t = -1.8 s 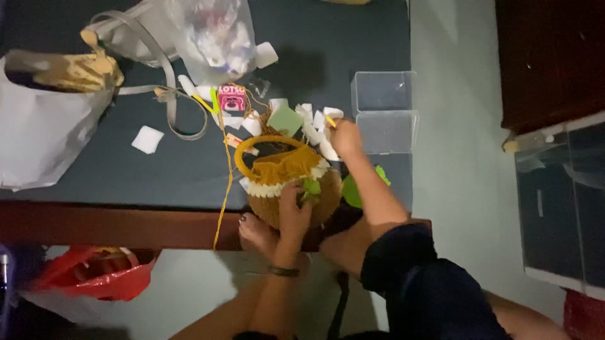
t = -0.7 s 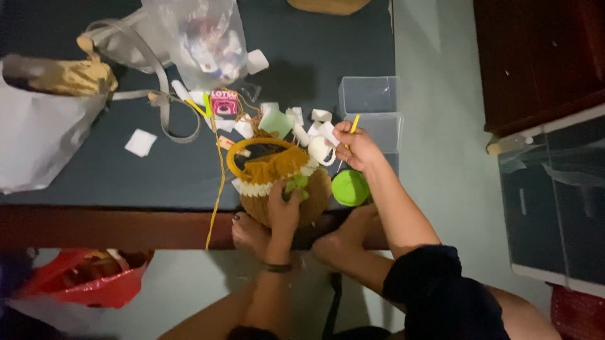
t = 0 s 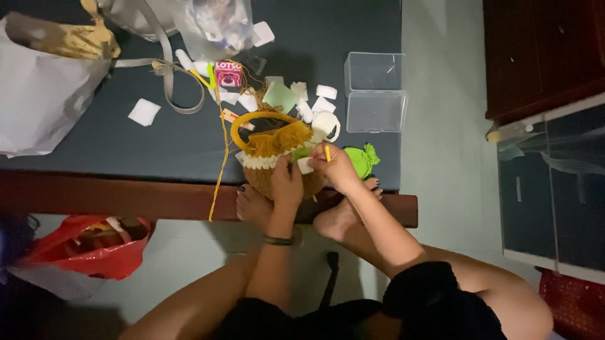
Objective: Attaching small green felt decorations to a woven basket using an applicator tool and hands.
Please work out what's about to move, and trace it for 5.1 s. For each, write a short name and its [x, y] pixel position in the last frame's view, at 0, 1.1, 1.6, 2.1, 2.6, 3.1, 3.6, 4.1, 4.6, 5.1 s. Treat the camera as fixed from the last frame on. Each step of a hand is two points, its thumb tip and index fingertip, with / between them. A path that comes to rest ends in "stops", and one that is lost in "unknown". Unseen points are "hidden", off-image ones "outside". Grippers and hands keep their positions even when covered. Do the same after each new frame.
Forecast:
yellow-handled crochet hook: [328, 154] [340, 143] [339, 149] [331, 150] [328, 152] [331, 149] [329, 153] [332, 158] [335, 159] [317, 159]
left hand: [292, 160]/[293, 156] [286, 154]/[288, 162] [286, 162]/[286, 150] [285, 161]/[284, 151] [288, 159]/[268, 148] [299, 162]/[280, 150] [306, 165]/[283, 150] [292, 147]/[281, 153] [298, 154]/[286, 146] [287, 155]/[287, 156]
right hand: [311, 163]/[312, 155] [321, 149]/[328, 137] [342, 141]/[332, 146] [327, 148]/[321, 148] [332, 148]/[325, 147] [335, 144]/[326, 144] [327, 149]/[321, 150] [327, 155]/[323, 155] [330, 155]/[325, 152] [306, 163]/[309, 161]

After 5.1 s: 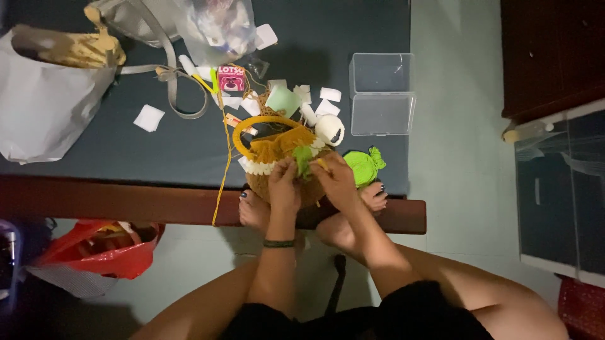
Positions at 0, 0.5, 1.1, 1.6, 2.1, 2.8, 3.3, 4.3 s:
yellow-handled crochet hook: [322, 164] [323, 158] [330, 160] [322, 159] [321, 161] [316, 165] [315, 163] [307, 179]
left hand: [293, 159]/[292, 161] [296, 165]/[301, 164] [289, 161]/[294, 155] [317, 166]/[306, 155] [294, 156]/[295, 169] [300, 160]/[305, 169] [292, 161]/[295, 162] [304, 165]/[292, 163]
right hand: [311, 168]/[314, 167] [315, 172]/[315, 166] [316, 162]/[316, 164] [315, 161]/[320, 155] [311, 166]/[314, 166] [310, 165]/[318, 160] [311, 168]/[320, 157] [311, 165]/[312, 153]

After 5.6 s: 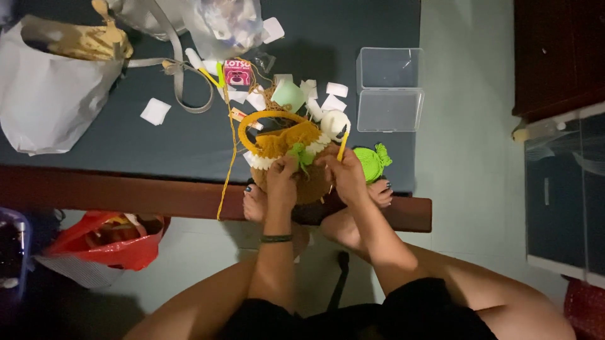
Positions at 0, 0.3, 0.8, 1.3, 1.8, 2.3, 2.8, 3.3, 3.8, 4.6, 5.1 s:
yellow-handled crochet hook: [342, 148] [346, 150] [353, 158] [351, 157] [329, 160] [336, 157] [342, 155] [341, 155] [331, 154] [344, 160] [337, 160]
green clover-shaped decoration: [301, 157] [297, 161] [313, 160] [320, 165] [314, 161] [315, 162] [319, 161] [323, 165] [315, 161] [304, 165] [303, 167]
small white paper piece: hidden [331, 163] [336, 168] [337, 171] [318, 170] [318, 170] hidden hidden hidden hidden hidden
left hand: [293, 153]/[286, 164] [286, 159]/[281, 172] [303, 166]/[295, 158] [307, 172]/[312, 164] [309, 170]/[302, 157] [307, 169]/[297, 153] [300, 162]/[293, 154] [309, 160]/[310, 168] [309, 161]/[300, 168] [292, 157]/[298, 159] [292, 157]/[297, 164]
right hand: [325, 157]/[318, 158] [332, 164]/[329, 151] [339, 168]/[338, 160] [338, 170]/[336, 165] [321, 170]/[320, 166] [321, 168]/[322, 168] [325, 166]/[328, 156] [329, 169]/[327, 164] [322, 169]/[317, 160] [348, 154]/[334, 155] [334, 157]/[324, 159]

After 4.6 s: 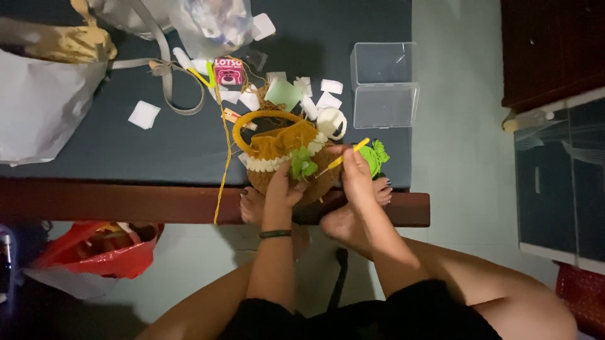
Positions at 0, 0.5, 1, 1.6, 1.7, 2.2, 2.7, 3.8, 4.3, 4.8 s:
yellow-handled crochet hook: [345, 157] [338, 157] [335, 158] [332, 158] [332, 160] [338, 159] [334, 160] [330, 166] stops
green clover-shaped decoration: [302, 163] [301, 166] [298, 165] [295, 160] [295, 160] [298, 155] [290, 160] [295, 157] stops
left hand: [290, 155]/[296, 157] [290, 155]/[295, 162] [293, 156]/[283, 160] [298, 160]/[279, 153] [302, 156]/[276, 156] [298, 159]/[286, 157] [278, 159]/[286, 158] [285, 158]/[284, 148] [293, 169]/[290, 150] [294, 167]/[274, 145]
right hand: [350, 151]/[335, 152] [334, 154]/[325, 157] [331, 154]/[323, 157] [327, 156]/[322, 156] [328, 157]/[323, 158] [334, 157]/[331, 154] [330, 158]/[326, 157] [313, 163]/[313, 160] stops

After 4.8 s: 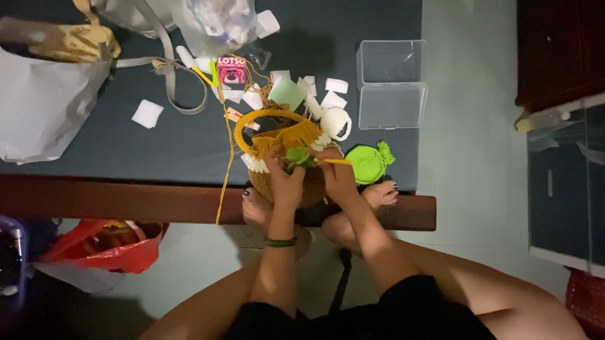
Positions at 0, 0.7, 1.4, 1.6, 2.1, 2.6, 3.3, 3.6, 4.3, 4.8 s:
green clover-shaped decoration: [300, 158] [298, 155] [300, 156] [300, 156] [300, 155] [304, 161] [304, 158] [313, 161] [305, 157] [302, 158]
left hand: [297, 165]/[277, 143] [295, 161]/[284, 144] [296, 161]/[284, 141] [295, 161]/[281, 140] [294, 164]/[279, 143] [308, 166]/[297, 155] [298, 154]/[293, 149] [309, 159]/[299, 149] [296, 156]/[290, 146] [288, 151]/[288, 147]
right hand: [320, 160]/[318, 158] [318, 163]/[315, 158] [321, 158]/[318, 156] [322, 159]/[319, 158] [322, 155]/[317, 156] [315, 161]/[311, 161] [330, 159]/[321, 156] [337, 156]/[329, 154] [327, 165]/[321, 163] [326, 162]/[321, 162]

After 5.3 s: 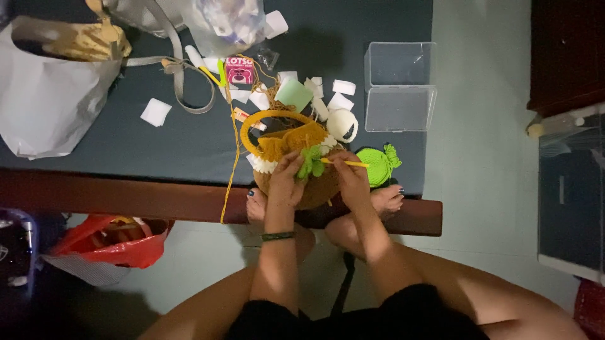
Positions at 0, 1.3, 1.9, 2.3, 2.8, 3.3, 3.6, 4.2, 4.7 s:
right hand: [338, 159]/[330, 162] [339, 162]/[334, 154] [337, 163]/[341, 157] [338, 161]/[335, 159] [338, 160]/[335, 161] [335, 158]/[332, 157] [332, 157]/[331, 156] [342, 155]/[338, 154] [325, 168]/[321, 166]

